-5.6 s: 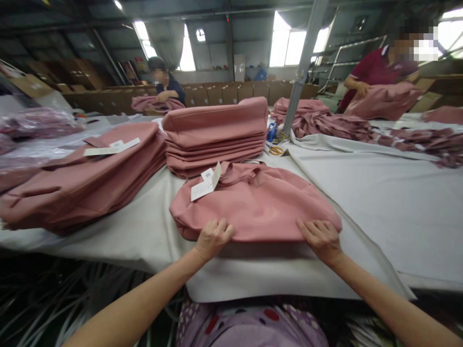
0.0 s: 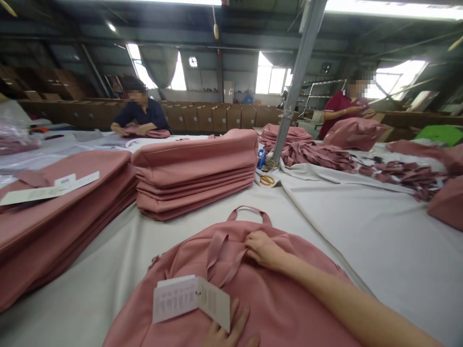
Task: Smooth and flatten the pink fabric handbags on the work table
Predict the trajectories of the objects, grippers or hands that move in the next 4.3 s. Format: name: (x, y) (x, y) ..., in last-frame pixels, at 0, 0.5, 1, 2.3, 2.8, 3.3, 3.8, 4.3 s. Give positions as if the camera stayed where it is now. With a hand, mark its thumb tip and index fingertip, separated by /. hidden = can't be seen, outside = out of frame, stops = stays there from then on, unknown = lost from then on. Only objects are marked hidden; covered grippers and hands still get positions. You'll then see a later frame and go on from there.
pink fabric handbag with tags: (242, 299) (241, 298) (240, 297) (260, 289) (253, 265) (249, 247) (247, 235) (247, 231)

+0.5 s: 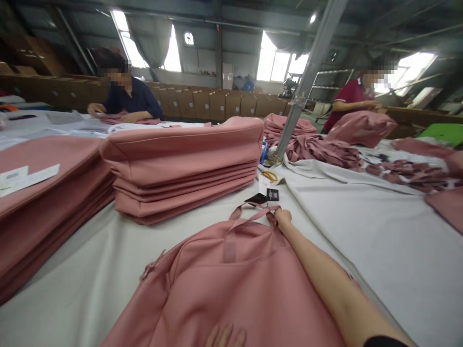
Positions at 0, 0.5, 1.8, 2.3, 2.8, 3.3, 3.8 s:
pink fabric handbag with tags: (242, 334) (241, 333) (267, 329) (258, 292) (252, 266) (250, 252) (252, 251)

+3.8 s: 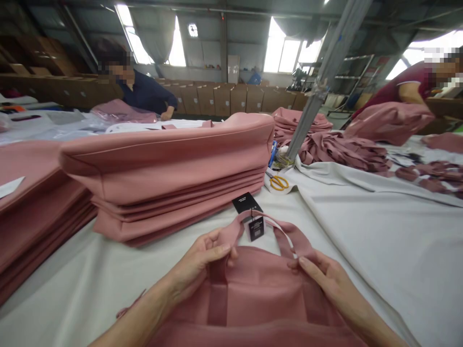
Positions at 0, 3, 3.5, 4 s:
pink fabric handbag with tags: (260, 318) (267, 331) (268, 312) (263, 316)
right hand: (302, 257)/(291, 260) (347, 302)/(350, 317) unknown

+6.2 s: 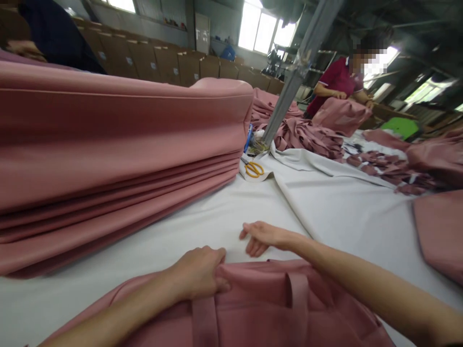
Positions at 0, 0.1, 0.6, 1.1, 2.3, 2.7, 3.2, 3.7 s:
pink fabric handbag with tags: (246, 320) (242, 317) (247, 312) (302, 313) (337, 323) (334, 323) (334, 316) (322, 302)
left hand: (225, 289)/(221, 271) (226, 282)/(217, 265) (228, 268)/(214, 271) (280, 257)/(278, 240) (331, 285)/(316, 275) (321, 282)/(317, 284) (326, 291)/(315, 293) (322, 282)/(325, 288)
right hand: (242, 226)/(240, 245) (267, 220)/(260, 237) (277, 245)/(282, 265) (343, 277)/(337, 279) (348, 261)/(341, 268) (356, 314)/(358, 340) (353, 311)/(366, 284) (328, 284)/(326, 290)

